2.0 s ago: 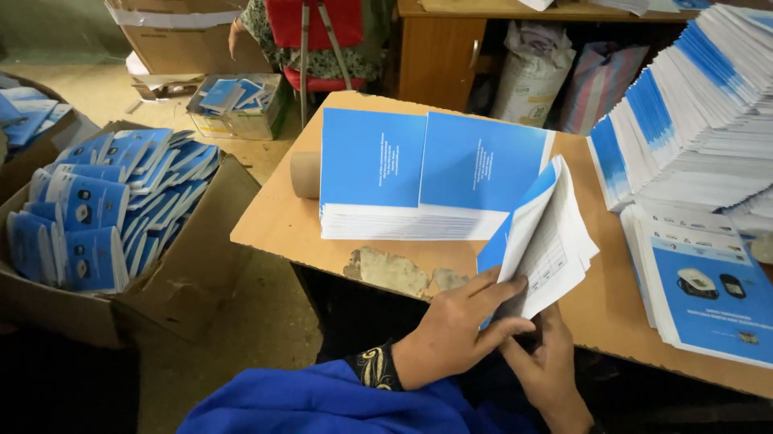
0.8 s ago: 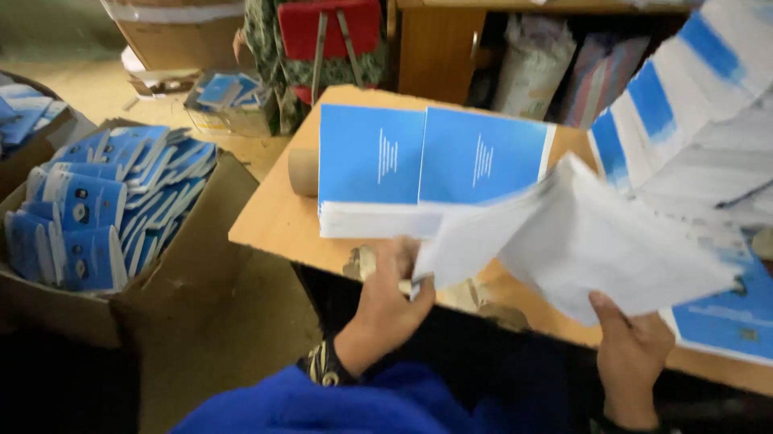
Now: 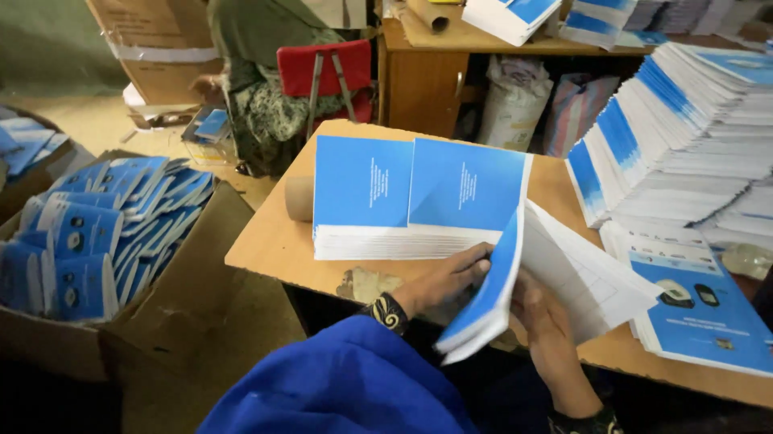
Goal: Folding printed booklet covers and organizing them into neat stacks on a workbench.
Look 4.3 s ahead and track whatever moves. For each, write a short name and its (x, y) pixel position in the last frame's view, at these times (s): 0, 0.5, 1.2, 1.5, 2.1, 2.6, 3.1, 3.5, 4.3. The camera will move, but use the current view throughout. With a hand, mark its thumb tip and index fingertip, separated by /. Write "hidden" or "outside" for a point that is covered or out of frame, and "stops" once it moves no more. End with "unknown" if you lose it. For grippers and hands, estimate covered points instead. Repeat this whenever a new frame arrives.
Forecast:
blue-covered booklet: (531, 275) (544, 312) (476, 135) (406, 174) (353, 182) (372, 181) stops
blue-covered booklet: (698, 304) (698, 304) hidden hidden hidden (683, 309) (675, 329) (509, 291) (492, 295)
left hand: (488, 264)/(504, 263) (479, 306)/(478, 297) (324, 248)/(308, 228) (338, 251)/(330, 240) (336, 258)/(329, 252) (340, 262)/(335, 255) (398, 298)/(403, 293) (499, 367)/(488, 293) (407, 270)/(402, 245)
right hand: (534, 288)/(502, 266) (605, 251)/(583, 255) (544, 77)/(540, 88) (470, 118)/(485, 127) (427, 135)/(445, 170) (607, 292)/(669, 289) (634, 333)/(637, 335) (525, 347)/(522, 344) (595, 314)/(594, 288)

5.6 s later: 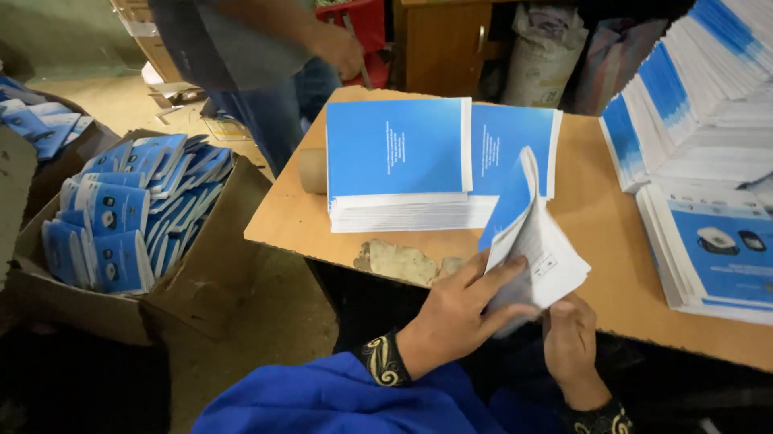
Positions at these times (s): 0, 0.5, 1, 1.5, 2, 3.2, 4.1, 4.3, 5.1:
blue-covered booklet: (529, 241) (535, 241) (553, 232) (557, 238) (559, 251) (528, 271) (490, 146) stops
blue-covered booklet: (722, 251) (722, 251) (722, 251) (722, 251) (722, 251) (722, 251) (722, 251) (722, 251) (633, 255)
left hand: (526, 305)/(520, 259) (521, 312)/(524, 267) (460, 260)/(459, 229) (444, 266)/(441, 262) (458, 278)/(471, 230) (470, 277)/(464, 261) (436, 254)/(438, 246) (437, 251)/(440, 245) (516, 301)/(523, 269)
right hand: (562, 296)/(550, 321) (562, 310)/(535, 289) (561, 272)/(577, 258) (590, 278)/(611, 260) (642, 313)/(648, 298) (574, 210)/(656, 233) (546, 110)/(563, 132) (569, 166)/(602, 161) (669, 326)/(670, 322)

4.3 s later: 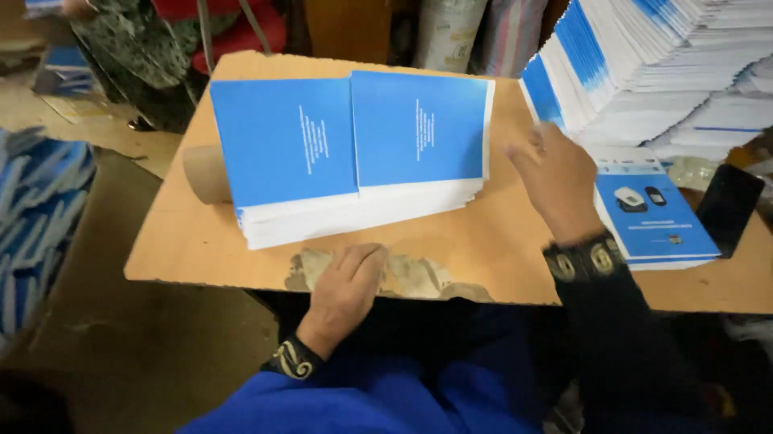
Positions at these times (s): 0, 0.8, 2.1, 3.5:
blue-covered booklet: (652, 211) (577, 238) (527, 233) (513, 248)
left hand: (383, 263)/(385, 256) (478, 312)/(478, 271) (412, 291)/(405, 254) (481, 319)/(487, 294)
right hand: (506, 146)/(535, 137) (611, 301)/(610, 295) (561, 282)/(570, 263) (476, 319)/(479, 288)

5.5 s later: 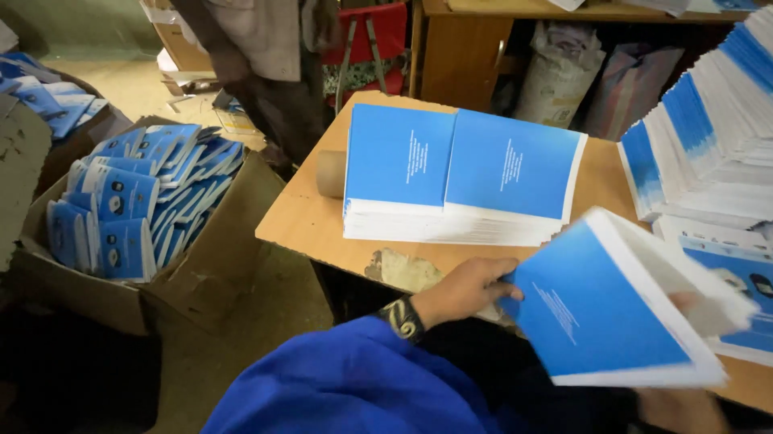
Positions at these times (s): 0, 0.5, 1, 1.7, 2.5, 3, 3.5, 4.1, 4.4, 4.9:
blue-covered booklet: (610, 304) (551, 297) (479, 223) (412, 153) (424, 152) stops
blue-covered booklet: (737, 283) hidden hidden hidden (725, 309) (607, 280) (576, 264) (591, 244) (589, 259) (587, 260)
left hand: (524, 292)/(528, 278) (476, 304)/(479, 287) (399, 252)/(403, 238) (417, 270)/(419, 260) (436, 272)/(445, 269) (601, 367)/(580, 282) (480, 267)/(478, 244) (478, 251)/(476, 218) (504, 296)/(501, 250) (519, 303)/(549, 284)
right hand: (745, 286)/(710, 285) (583, 235)/(587, 263) unknown

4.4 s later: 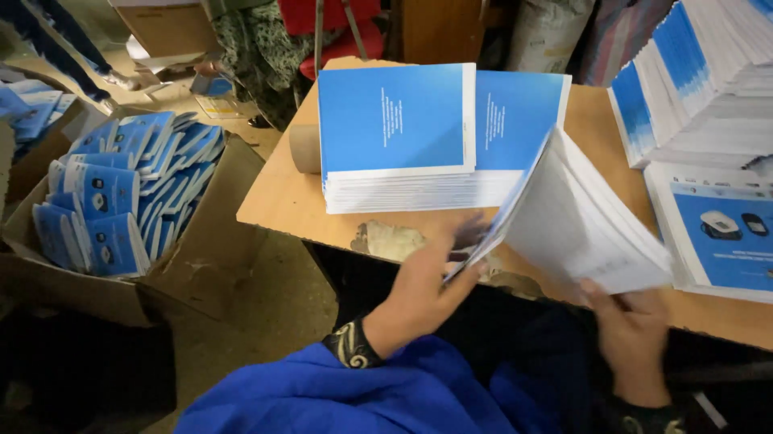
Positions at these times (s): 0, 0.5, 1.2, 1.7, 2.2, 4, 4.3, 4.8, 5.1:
blue-covered booklet: (568, 217) (564, 217) (550, 219) (578, 212) (564, 210) (567, 225) (526, 156) (497, 108) (494, 113)
left hand: (478, 263)/(473, 215) (494, 269)/(521, 247) (529, 296)/(530, 268) (452, 230)/(452, 202) (446, 257)/(449, 223) (503, 254)/(504, 247) (403, 217)/(381, 191) (435, 246)/(431, 212) (433, 248)/(427, 214)
right hand: (597, 280)/(610, 265) (578, 285)/(580, 275) (542, 300)/(550, 255) (600, 255)/(618, 245) (607, 267)/(628, 263) (593, 169)/(623, 211) unknown

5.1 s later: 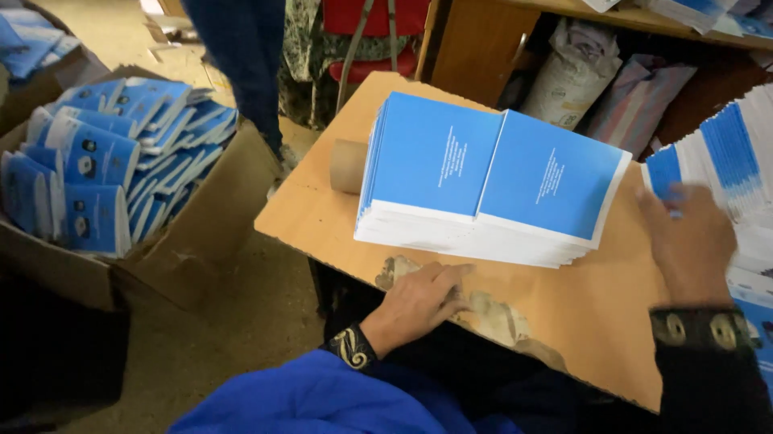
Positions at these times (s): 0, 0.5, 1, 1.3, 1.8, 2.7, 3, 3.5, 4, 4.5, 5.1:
blue-covered booklet: outside outside outside (688, 401) (689, 380) (707, 366) (710, 371) (730, 384) outside (717, 371) (748, 398)
left hand: (469, 304)/(470, 267) (477, 305)/(476, 276) (608, 406)/(617, 353) outside/(610, 343) (490, 299)/(491, 257) (529, 337)/(534, 289) (605, 404)/(612, 359) (597, 397)/(612, 369) (503, 305)/(495, 246) (512, 363)/(535, 334) (568, 294)/(582, 279)
right hand: (641, 192)/(671, 196) (702, 380)/(721, 378) (707, 416)/outside (602, 419)/(603, 379) (686, 404)/(703, 375) (619, 373)/(622, 353) (638, 391)/(594, 388) (598, 392)/(597, 357) (712, 377)/(750, 362) (640, 370)/(653, 356) (660, 355)/(606, 299)

